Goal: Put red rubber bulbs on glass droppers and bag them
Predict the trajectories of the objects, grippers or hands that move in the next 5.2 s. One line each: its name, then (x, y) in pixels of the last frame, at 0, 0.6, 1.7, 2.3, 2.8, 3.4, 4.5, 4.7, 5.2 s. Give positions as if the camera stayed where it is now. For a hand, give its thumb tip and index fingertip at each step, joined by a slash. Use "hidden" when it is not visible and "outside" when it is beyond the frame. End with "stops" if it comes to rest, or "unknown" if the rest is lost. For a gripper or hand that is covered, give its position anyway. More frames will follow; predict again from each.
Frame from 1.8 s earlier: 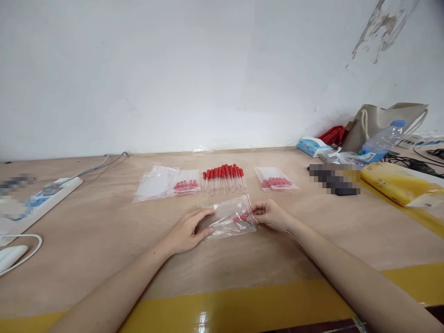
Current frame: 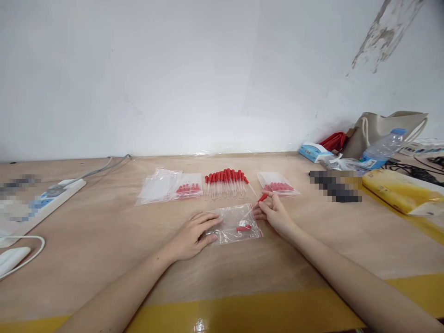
red-bulb glass dropper: (258, 203) (241, 223) (236, 228) hidden hidden hidden hidden hidden hidden
red-bulb glass dropper: hidden (249, 185) (262, 186) (250, 213) (239, 219) hidden hidden hidden hidden
red-bulb glass dropper: hidden hidden (255, 186) (255, 186) (255, 186) (256, 184) (263, 201) (261, 204) (240, 216)
right hand: (257, 202)/(262, 193) (250, 221)/(244, 224) (261, 182)/(269, 168) (254, 213)/(257, 211) (249, 216)/(243, 219) (258, 189)/(257, 185) (263, 198)/(267, 193) (265, 200)/(266, 197) (249, 213)/(248, 212)

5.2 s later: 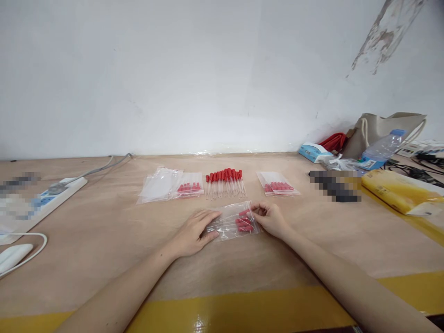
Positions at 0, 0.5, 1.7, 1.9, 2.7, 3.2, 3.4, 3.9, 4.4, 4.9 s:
clear zip bag: (233, 220) (236, 220) (236, 220) (236, 220) (233, 220) (233, 220) (235, 220) (245, 213) (270, 183) (266, 185)
red-bulb glass dropper: (241, 180) (241, 180) (272, 194) (274, 196) (243, 210) (233, 213) (233, 213) hidden hidden hidden
left hand: (218, 233)/(224, 215) (218, 233)/(226, 219) (217, 234)/(225, 219) (218, 234)/(225, 220) (218, 233)/(224, 213) (218, 233)/(225, 215) (217, 233)/(225, 218) (209, 219)/(215, 206) (159, 194)/(156, 191) (148, 187)/(152, 184)
right hand: (250, 212)/(248, 211) (251, 188)/(251, 185) (269, 191)/(280, 185) (272, 192)/(282, 185) (249, 210)/(252, 208) (242, 206)/(244, 208) (249, 203)/(248, 206) (256, 198)/(255, 201) (275, 184)/(279, 183) (274, 186)/(276, 186)

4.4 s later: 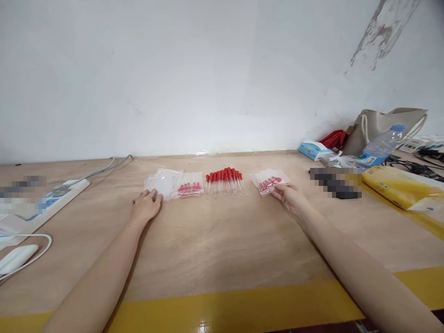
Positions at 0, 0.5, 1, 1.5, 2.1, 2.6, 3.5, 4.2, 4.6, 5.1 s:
clear zip bag: (162, 182) (162, 185) (229, 200) (233, 222) (232, 220) (236, 221) stops
red-bulb glass dropper: hidden (242, 181) (242, 181) (243, 179) (271, 198) (254, 207) (235, 217) stops
red-bulb glass dropper: hidden hidden hidden hidden hidden hidden hidden (235, 178) (245, 173) (268, 194)
left hand: (160, 194)/(157, 191) (149, 188)/(153, 184) (199, 212)/(208, 206) (209, 218)/(208, 205) (210, 215)/(211, 210) (219, 233)/(225, 214) (217, 226)/(222, 216) (216, 232)/(223, 219) stops
right hand: (275, 182)/(279, 181) (274, 185)/(275, 184) (246, 184)/(245, 181) (242, 183)/(242, 180) (267, 197)/(278, 183) (260, 202)/(264, 199) (251, 211)/(244, 212) (231, 179)/(232, 182) (245, 174)/(246, 176) (264, 192)/(277, 185)

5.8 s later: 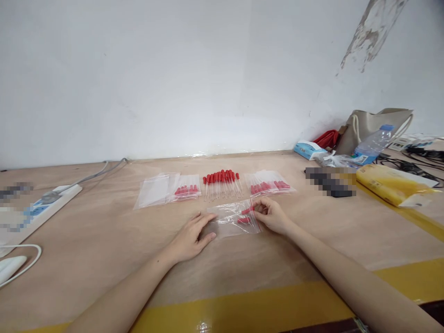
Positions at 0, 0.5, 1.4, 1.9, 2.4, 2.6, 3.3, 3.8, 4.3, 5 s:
red-bulb glass dropper: (239, 181) (239, 181) (268, 192) (249, 205) (240, 216) hidden hidden hidden hidden hidden
red-bulb glass dropper: hidden hidden hidden hidden hidden (234, 181) (237, 185) (257, 177) (264, 194) (247, 211)
left hand: (213, 234)/(219, 216) (214, 234)/(220, 222) (214, 235)/(220, 225) (214, 234)/(219, 216) stops
right hand: (250, 212)/(251, 209) (252, 190)/(250, 189) (268, 188)/(276, 177) (255, 201)/(258, 198) (249, 216)/(248, 211) (246, 209)/(240, 212) (238, 184)/(239, 180) (254, 180)/(263, 165) (260, 194)/(271, 184) (252, 211)/(251, 208)

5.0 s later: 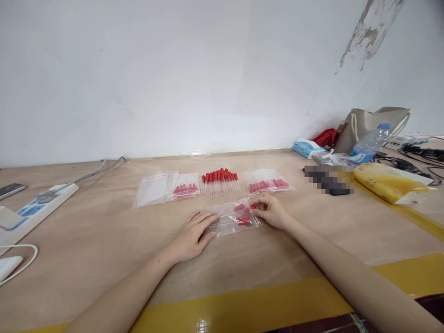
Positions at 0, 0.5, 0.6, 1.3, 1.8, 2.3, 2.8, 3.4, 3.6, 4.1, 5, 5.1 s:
clear zip bag: (233, 216) (234, 216) (234, 216) (234, 216) (234, 216) (232, 216) (235, 217) (257, 179) (256, 179) (251, 178) stops
clear zip bag: hidden hidden hidden hidden hidden hidden (154, 186) (154, 186) (154, 186) (154, 187) (227, 226) (227, 225)
red-bulb glass dropper: (237, 182) (237, 182) (237, 182) (267, 186) (263, 198) (244, 211) hidden hidden hidden hidden hidden hidden
left hand: (214, 232)/(222, 217) (213, 232)/(222, 223) (213, 233)/(223, 222) (213, 233)/(224, 219) (213, 233)/(223, 219) (214, 232)/(220, 212) (213, 233)/(222, 218) (170, 198)/(169, 188) (154, 196)/(150, 188) (145, 193)/(145, 191) (202, 229)/(215, 222) (211, 232)/(217, 218)
right hand: (251, 210)/(250, 206) (250, 190)/(248, 189) (245, 185)/(243, 183) (265, 183)/(274, 170) (260, 196)/(268, 189) (251, 213)/(248, 209) (248, 202)/(250, 204) (270, 175)/(273, 177) (261, 175)/(267, 179) (259, 183)/(264, 186) (233, 182)/(231, 178) (236, 181)/(236, 174)

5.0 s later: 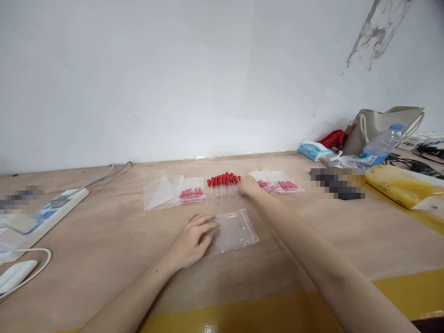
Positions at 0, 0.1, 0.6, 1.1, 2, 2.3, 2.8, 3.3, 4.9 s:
red-bulb glass dropper: (241, 184) (244, 180) (264, 202) (262, 205) (249, 222) (242, 233) (241, 239) stops
red-bulb glass dropper: hidden hidden hidden hidden (240, 186) (240, 186) (240, 186) (240, 181) (241, 233)
left hand: (209, 235)/(222, 227) (218, 237)/(224, 223) (223, 244)/(230, 227) (224, 243)/(229, 227) (223, 242)/(228, 220) (221, 246)/(227, 228) (220, 244)/(229, 233) (221, 246)/(230, 234) (222, 245)/(230, 228)
right hand: (238, 186)/(237, 182) (242, 184)/(242, 177) (261, 202)/(272, 187) (259, 203)/(270, 194) (255, 225)/(258, 217) (256, 231)/(259, 230) (252, 193)/(250, 193) (235, 180)/(240, 171) (258, 223)/(254, 226)

